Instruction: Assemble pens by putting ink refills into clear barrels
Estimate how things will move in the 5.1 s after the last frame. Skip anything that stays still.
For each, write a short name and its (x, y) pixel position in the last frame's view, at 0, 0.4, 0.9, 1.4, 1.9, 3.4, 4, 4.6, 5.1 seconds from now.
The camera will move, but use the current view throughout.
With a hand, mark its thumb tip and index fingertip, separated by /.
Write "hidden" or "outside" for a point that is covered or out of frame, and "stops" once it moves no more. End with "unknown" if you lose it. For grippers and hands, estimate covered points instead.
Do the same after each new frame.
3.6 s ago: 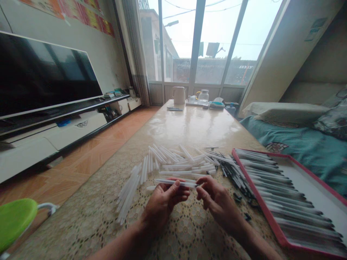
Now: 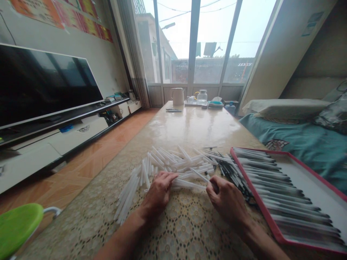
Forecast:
clear pen barrel: (202, 177) (191, 182) (191, 173) (194, 176) (194, 179) (191, 196) (254, 151) hidden hidden
left hand: (169, 184)/(182, 176) (172, 188)/(184, 179) (170, 184)/(178, 178) (171, 180)/(175, 178) (169, 172)/(171, 174) (183, 193)/(185, 191) (181, 186)/(182, 185) (186, 195)/(188, 197) (187, 194)/(189, 194)
right hand: (209, 184)/(212, 192) (199, 187)/(199, 195) (201, 182)/(199, 187) (202, 184)/(200, 184) (208, 184)/(205, 186) (196, 197)/(200, 214) (263, 156)/(259, 154) (220, 165)/(213, 164) (212, 171)/(209, 171)

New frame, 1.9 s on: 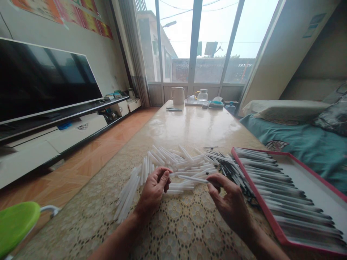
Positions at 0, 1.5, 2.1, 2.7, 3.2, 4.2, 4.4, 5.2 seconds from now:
clear pen barrel: (196, 179) (193, 196) (256, 151) hidden hidden hidden hidden hidden
clear pen barrel: hidden (195, 178) (195, 178) (195, 178) (194, 180) (178, 186) (178, 185) (163, 174)
black ink refill: hidden hidden hidden hidden hidden (227, 172) (228, 171) (192, 174)
left hand: (171, 172)/(172, 174) (185, 193)/(187, 191) (183, 186)/(183, 185) (188, 195)/(189, 197) (188, 194)/(190, 194) (183, 184)/(182, 186) (181, 183)/(179, 184) (165, 173)/(166, 175)
right hand: (210, 185)/(207, 186) (199, 197)/(202, 215) (265, 156)/(260, 155) (221, 165)/(215, 164) (214, 171)/(210, 171) (233, 177)/(234, 175) (234, 176)/(234, 175) (209, 179)/(206, 179)

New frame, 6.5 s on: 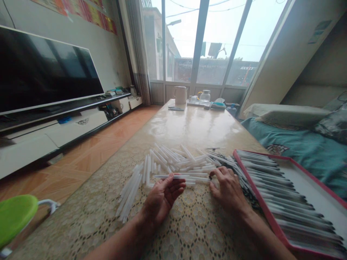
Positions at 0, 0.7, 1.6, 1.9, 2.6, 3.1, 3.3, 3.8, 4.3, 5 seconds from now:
clear pen barrel: (174, 178) (176, 179) (178, 181) (179, 181) (178, 181) (179, 181) (179, 182) (180, 181) (183, 187) (199, 172)
black pen tip: (211, 176) (198, 182) (198, 186) (198, 185) (198, 185) (198, 186) (199, 189) (199, 186) hidden hidden
left hand: (174, 176)/(179, 177) (179, 178)/(183, 178) (184, 181)/(187, 182) (184, 180)/(186, 181) (184, 180)/(187, 182) (184, 180)/(187, 182) (185, 181)/(187, 182) (184, 181)/(187, 182) (191, 188)/(190, 188) (163, 169)/(165, 170)
right hand: (212, 181)/(210, 177) (198, 186)/(198, 184) (199, 184)/(199, 197) (199, 185)/(198, 189) (199, 187)/(198, 195) (197, 187)/(197, 195) (199, 185)/(199, 197) (198, 187)/(198, 192) (194, 193)/(191, 190) (204, 182)/(201, 182)

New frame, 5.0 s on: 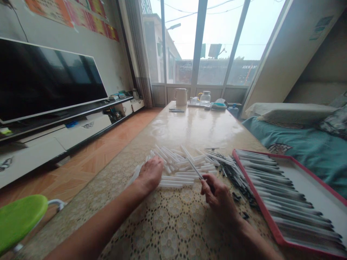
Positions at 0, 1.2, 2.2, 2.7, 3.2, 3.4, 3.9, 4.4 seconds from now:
clear pen barrel: (196, 171) (191, 184) (189, 192) (248, 161) (258, 163) hidden hidden hidden
clear pen barrel: (187, 153) (187, 153) (187, 153) (187, 153) (187, 153) (187, 153) (187, 153) (184, 167)
small clear pen end cap: hidden (174, 180) (182, 190) hidden hidden hidden hidden hidden
left hand: (163, 169)/(165, 170) (177, 178)/(177, 182) (184, 188)/(185, 191) (183, 182)/(183, 178) (184, 183)/(184, 182) (184, 183)/(184, 183) (184, 184)/(185, 184) (183, 182)/(184, 176)
right hand: (202, 181)/(199, 182) (203, 192)/(205, 197) (197, 195)/(197, 205) (246, 164)/(241, 162) (268, 167)/(264, 165) (245, 166)/(242, 166) (195, 162)/(196, 160) (204, 174)/(203, 174)

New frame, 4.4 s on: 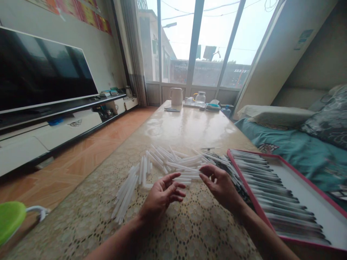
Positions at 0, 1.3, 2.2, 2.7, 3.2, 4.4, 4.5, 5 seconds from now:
clear pen barrel: (183, 168) (163, 173) (164, 174) (170, 177) (170, 175) (173, 178) stops
black ink refill: hidden (198, 175) (197, 176) (187, 180) (172, 175) (175, 178) (176, 178) hidden
black pen tip: hidden hidden hidden hidden hidden (224, 175) (215, 171) (195, 182)
left hand: (181, 183)/(181, 177) (161, 171)/(162, 173) (160, 172)/(162, 173) (170, 177)/(172, 177) (164, 173)/(168, 174) (170, 176)/(171, 176) (171, 177)/(172, 176) (173, 178)/(174, 177)
right hand: (201, 173)/(200, 174) (216, 179)/(214, 183) (216, 180)/(213, 185) (206, 184)/(202, 185) (224, 191)/(221, 192) (223, 180)/(222, 181) (214, 175)/(214, 178) (195, 182)/(197, 183)

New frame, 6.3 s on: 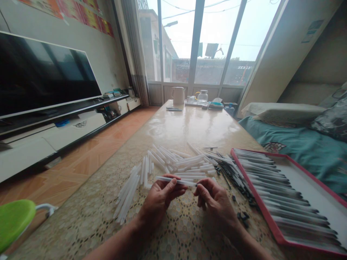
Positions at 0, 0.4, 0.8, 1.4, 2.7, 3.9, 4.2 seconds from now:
clear pen barrel: (177, 181) (178, 182) (178, 182) (179, 183) (180, 185) (198, 181) (193, 185)
left hand: (179, 180)/(179, 180) (179, 180)/(179, 181) (178, 180)/(179, 180) (180, 181)/(180, 181) (186, 188)/(186, 184) (172, 173)/(170, 170) (173, 175)/(172, 174)
right hand: (198, 184)/(198, 191) (200, 184)/(197, 193) (198, 186)/(198, 192) (200, 186)/(200, 200) (195, 193)/(191, 192) (207, 191)/(203, 186) (207, 197)/(202, 194)

